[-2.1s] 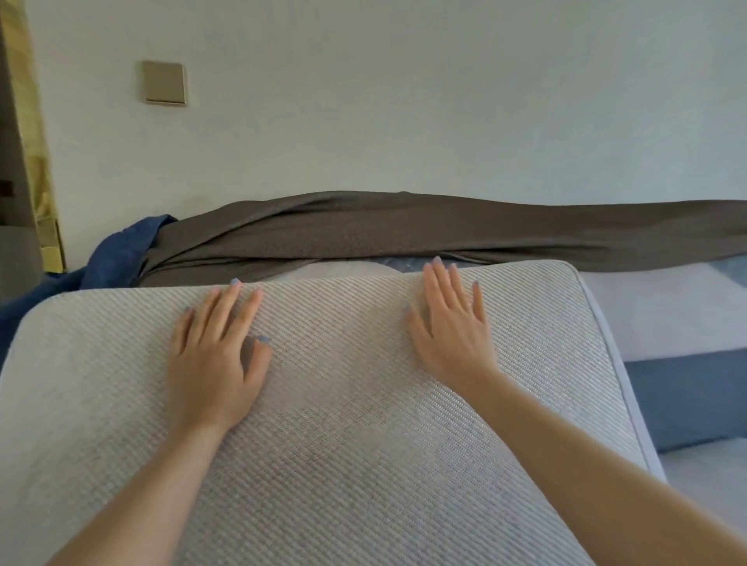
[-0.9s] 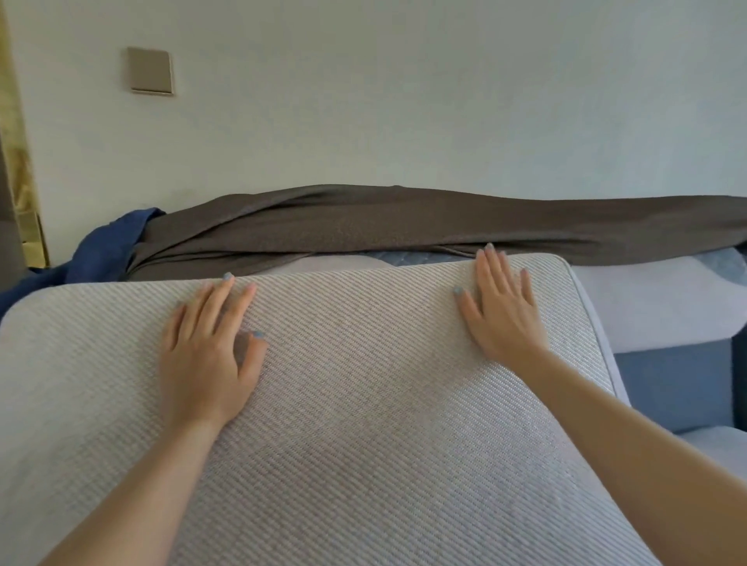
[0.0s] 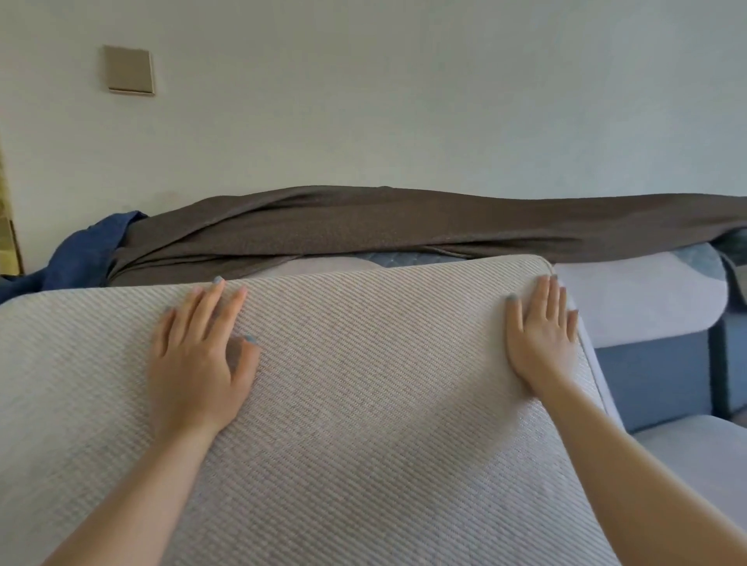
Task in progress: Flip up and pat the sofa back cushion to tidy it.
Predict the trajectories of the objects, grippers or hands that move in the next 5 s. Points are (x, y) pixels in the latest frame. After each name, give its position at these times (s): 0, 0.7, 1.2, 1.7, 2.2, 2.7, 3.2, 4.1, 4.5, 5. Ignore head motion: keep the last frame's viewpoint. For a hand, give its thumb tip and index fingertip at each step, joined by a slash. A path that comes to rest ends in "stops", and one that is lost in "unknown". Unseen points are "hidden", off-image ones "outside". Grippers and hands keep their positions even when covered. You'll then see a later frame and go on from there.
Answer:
light grey sofa cushion: (309, 476) (313, 479) (315, 479) (313, 474) (311, 477) (310, 474) (310, 478) (283, 487) (280, 494) (252, 508)
left hand: (247, 336)/(233, 291) (245, 335)/(233, 290) (243, 335)/(233, 290) (243, 334)/(232, 290) (239, 335)/(232, 290) (227, 333)/(232, 288) (232, 331)/(236, 289) (69, 386)/(36, 343) (47, 431)/(11, 390) (10, 471)/outside
right hand: (518, 290)/(552, 269) (502, 343)/(532, 305) (449, 361)/(480, 315) (407, 370)/(433, 319) (366, 374)/(382, 318) (320, 377)/(332, 321) (283, 396)/(295, 339) (189, 400)/(210, 333) (147, 409)/(171, 344) (88, 422)/(106, 348)

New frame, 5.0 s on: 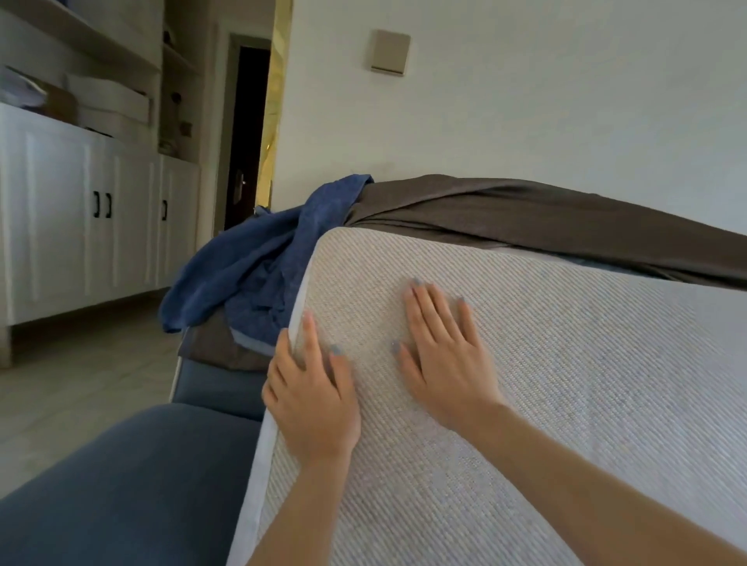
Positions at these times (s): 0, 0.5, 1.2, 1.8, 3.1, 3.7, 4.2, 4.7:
light grey sofa cushion: (514, 455) (494, 439) (477, 443) (487, 451) (564, 520) (558, 516) (553, 509) (544, 510)
left hand: (331, 355)/(305, 322) (322, 361)/(303, 326) (302, 388)/(283, 357) (297, 398)/(277, 362) (293, 398)/(271, 365) (368, 393)/(284, 383) (357, 396)/(286, 381) (349, 401)/(289, 382)
right hand: (401, 338)/(416, 285) (358, 327)/(369, 279) (303, 337)/(302, 287) (324, 390)/(306, 340) (500, 444)/(490, 387) (593, 459)/(580, 402) (627, 460)/(636, 401) (683, 483)/(703, 428)

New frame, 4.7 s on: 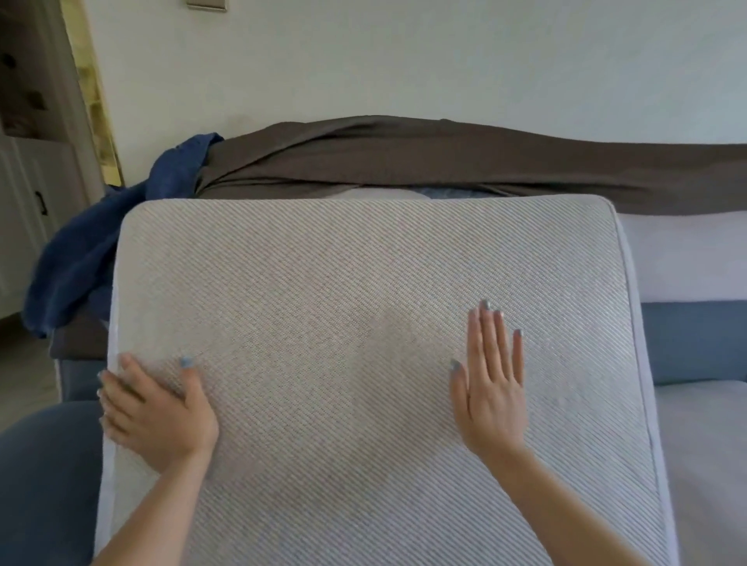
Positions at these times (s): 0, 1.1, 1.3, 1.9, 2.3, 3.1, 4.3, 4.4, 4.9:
light grey sofa cushion: (379, 408) (376, 403) (369, 405) (376, 409) (375, 411) (376, 408) (376, 416) (378, 418) (388, 421)
left hand: (181, 364)/(122, 360) (179, 369)/(122, 362) (177, 368)/(127, 362) (212, 360)/(135, 362) (243, 413)/(149, 364) (243, 409)/(148, 360) (253, 410)/(144, 361) (247, 416)/(144, 361) (245, 415)/(142, 361)
right hand: (452, 364)/(470, 318) (505, 363)/(533, 327) (507, 363)/(537, 327) (529, 361)/(561, 327) (549, 370)/(584, 336) (570, 351)/(614, 327) (569, 396)/(612, 374) (565, 395)/(610, 369) (517, 418)/(553, 373)

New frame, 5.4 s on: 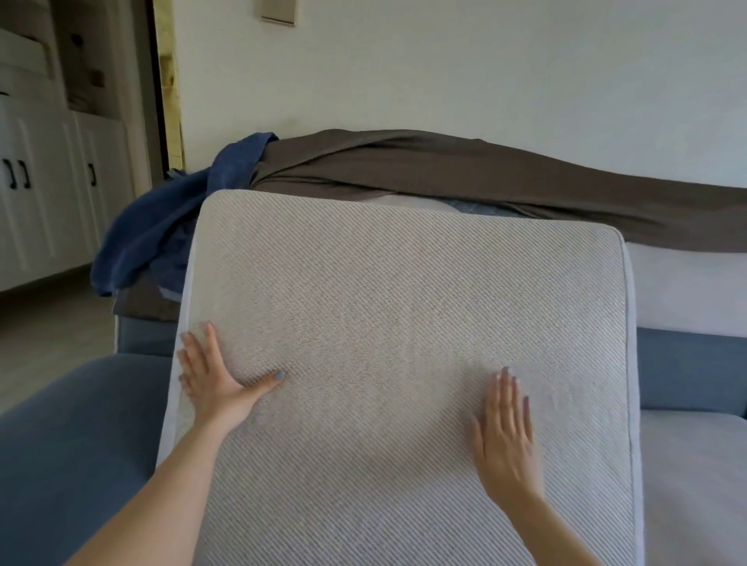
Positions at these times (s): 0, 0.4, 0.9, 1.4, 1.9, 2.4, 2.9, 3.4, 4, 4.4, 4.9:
light grey sofa cushion: (405, 397) (408, 392) (412, 388) (385, 391) (352, 395) (336, 398) (323, 395) (316, 395) (321, 391) (340, 395) (360, 394)
left hand: (291, 374)/(209, 323) (287, 375)/(206, 324) (285, 371)/(205, 320) (248, 416)/(183, 365) (218, 451)/(167, 403) (208, 459)/(161, 417) (205, 460)/(150, 424) (185, 462)/(157, 425) (186, 465)/(162, 429) (197, 465)/(168, 440) (221, 456)/(181, 436)
right hand: (473, 415)/(500, 378) (461, 408)/(492, 371) (419, 389)/(440, 350) (367, 373)/(390, 333) (301, 378)/(317, 335) (262, 387)/(269, 342) (214, 393)/(214, 346) (179, 403)/(174, 359) (185, 448)/(165, 409) (225, 453)/(209, 414) (251, 448)/(239, 408)

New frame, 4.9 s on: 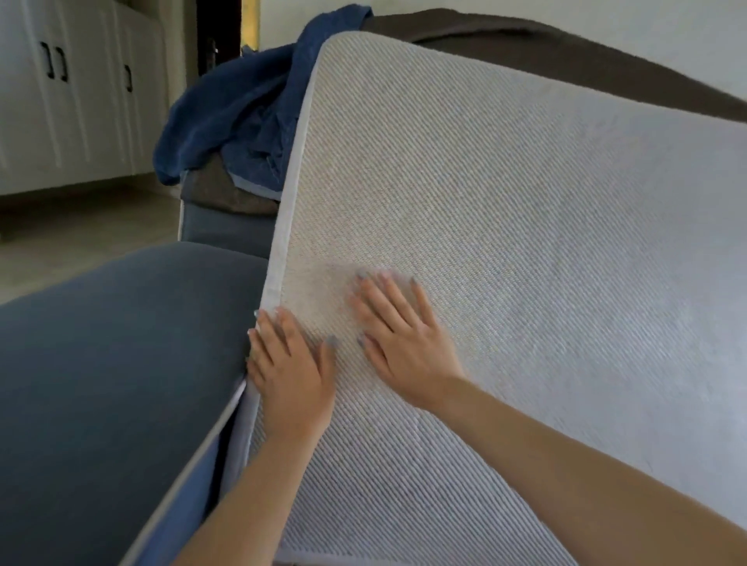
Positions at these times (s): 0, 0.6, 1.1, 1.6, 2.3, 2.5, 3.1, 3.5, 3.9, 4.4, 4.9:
light grey sofa cushion: (496, 292) (517, 310) (520, 312) (534, 319) (521, 325) (517, 325) (516, 326) (516, 327) (515, 326) (509, 325) (505, 325)
left hand: (333, 337)/(280, 315) (386, 393)/(286, 310) (391, 393)/(293, 310) (399, 396)/(304, 309) (389, 395)/(293, 311) stops
right hand: (367, 333)/(357, 288) (412, 352)/(405, 304) (448, 347)/(451, 297) (496, 361)/(499, 313) (524, 359)/(543, 314) (534, 360)/(557, 317) (567, 375)/(602, 338) (608, 366)/(644, 334) (627, 380)/(663, 350) (655, 381)/(699, 358) (694, 386)/(741, 372)

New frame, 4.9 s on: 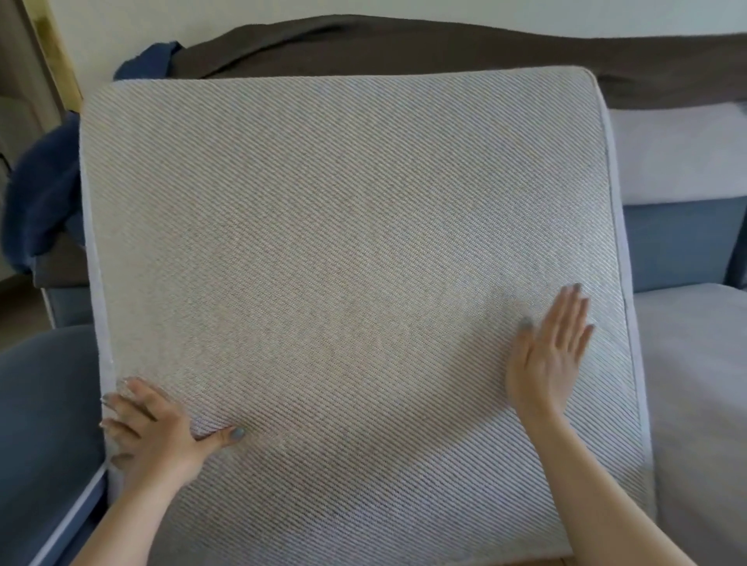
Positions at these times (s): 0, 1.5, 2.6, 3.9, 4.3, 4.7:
light grey sofa cushion: (368, 317) (367, 314) (369, 315) (373, 302) (361, 295) (347, 295)
left hand: (255, 431)/(137, 377) (255, 432)/(136, 376) (250, 431)/(132, 380) (246, 433)/(130, 378) (242, 436)/(132, 383) (237, 435)/(134, 391)
right hand: (530, 324)/(569, 296) (584, 315)/(622, 306) (546, 372)/(588, 359) (438, 400)/(463, 360) (404, 412)/(423, 369) (337, 415)/(354, 366)

